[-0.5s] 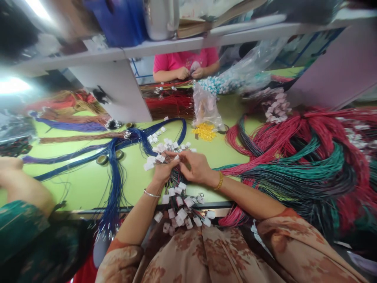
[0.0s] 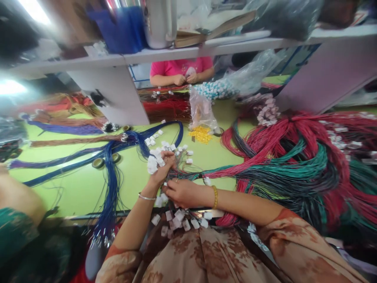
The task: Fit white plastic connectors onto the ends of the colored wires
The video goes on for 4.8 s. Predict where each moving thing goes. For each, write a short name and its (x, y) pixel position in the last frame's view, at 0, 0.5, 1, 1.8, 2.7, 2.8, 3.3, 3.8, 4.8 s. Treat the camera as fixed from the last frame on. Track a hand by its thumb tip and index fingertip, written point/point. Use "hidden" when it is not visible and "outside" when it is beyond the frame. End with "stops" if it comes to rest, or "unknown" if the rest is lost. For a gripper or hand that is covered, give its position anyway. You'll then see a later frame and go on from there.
left hand: (176, 157)/(173, 155) (182, 161)/(180, 165) (180, 164)/(181, 154) (177, 161)/(178, 157) (180, 162)/(177, 158) (180, 162)/(176, 156) (173, 154)/(178, 155) (175, 158)/(176, 160) (176, 158)/(174, 159)
right hand: (169, 195)/(165, 189) (208, 146)/(206, 148) (211, 143)/(208, 145) (183, 156)/(182, 157) (182, 168)/(174, 162) (186, 161)/(180, 159) (204, 144)/(204, 147) (185, 154)/(184, 154) (181, 162)/(175, 158)

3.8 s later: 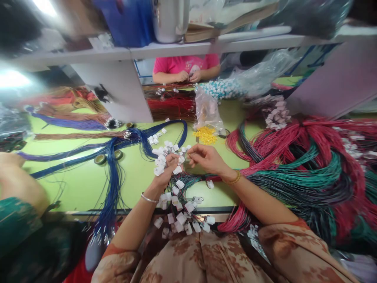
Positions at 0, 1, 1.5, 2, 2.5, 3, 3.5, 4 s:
left hand: (179, 159)/(180, 161) (180, 159)/(178, 160) (176, 156)/(173, 158) (192, 177)/(183, 166) (183, 163)/(182, 158) stops
right hand: (189, 156)/(188, 156) (185, 164)/(178, 160) (179, 179)/(179, 182) (209, 148)/(209, 150) (210, 144)/(211, 147) (190, 155)/(189, 153) (186, 158)/(184, 160) (186, 160)/(186, 157)

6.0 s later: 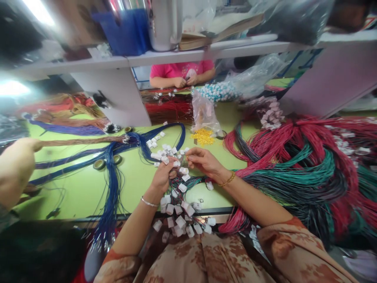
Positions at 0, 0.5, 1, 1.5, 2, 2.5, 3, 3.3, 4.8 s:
left hand: (175, 159)/(176, 162) (175, 158)/(177, 167) (174, 157)/(175, 167) (177, 158)/(177, 168) (174, 157)/(174, 165) (181, 161)/(181, 167) (185, 165)/(182, 164) stops
right hand: (188, 159)/(187, 156) (185, 158)/(186, 157) (184, 162)/(181, 161) (183, 165)/(180, 167) (177, 180)/(168, 171) (205, 148)/(204, 148) (199, 145)/(201, 145) (190, 154)/(190, 153) (185, 161)/(188, 157)

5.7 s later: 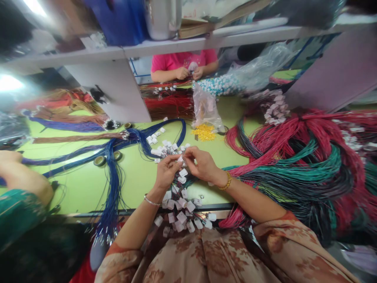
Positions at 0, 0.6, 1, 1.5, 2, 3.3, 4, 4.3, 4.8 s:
wire bundle with white connectors: (176, 164) (175, 165) (170, 170) (170, 163) (174, 159) (172, 161) stops
left hand: (184, 163)/(181, 158) (183, 163)/(182, 161) (203, 189)/(198, 189) (170, 166)/(169, 170) (183, 153)/(185, 151) (179, 158)/(177, 162) (181, 158)/(179, 159) (182, 161)/(178, 158) (181, 158)/(175, 155)
right hand: (186, 158)/(184, 157) (185, 160)/(181, 156) (164, 165)/(176, 163) (171, 157)/(174, 160) (194, 149)/(191, 151) (190, 153)/(188, 150) (188, 155)/(186, 156) (189, 158)/(184, 159) (185, 165)/(177, 159)

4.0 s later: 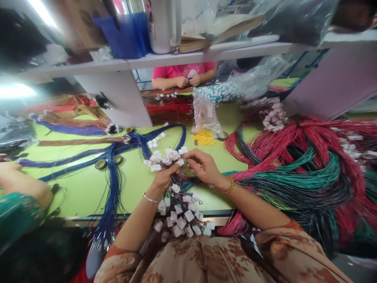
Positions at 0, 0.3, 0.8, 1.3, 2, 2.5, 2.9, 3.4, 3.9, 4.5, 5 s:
right hand: (187, 161)/(185, 161) (188, 163)/(183, 164) (184, 170)/(176, 164) (206, 145)/(203, 146) (202, 143)/(202, 145) (187, 153)/(186, 152) (183, 159)/(180, 160) (184, 161)/(183, 161) (181, 159)/(187, 155) (185, 161)/(185, 161) (182, 160)/(185, 157)

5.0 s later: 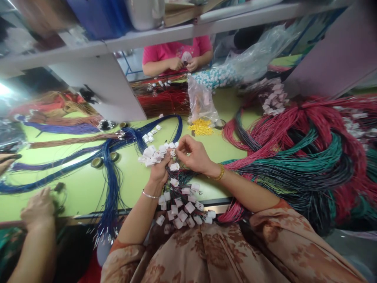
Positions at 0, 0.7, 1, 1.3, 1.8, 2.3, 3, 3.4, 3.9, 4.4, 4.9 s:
right hand: (177, 152)/(181, 150) (174, 159)/(167, 154) (203, 135)/(200, 135) (204, 135)/(204, 136) (188, 138)/(191, 137) (184, 145)/(184, 143) (183, 153)/(178, 156) (184, 153)/(181, 156) (181, 161)/(173, 154) (218, 135)/(219, 136) (203, 133)/(205, 132)

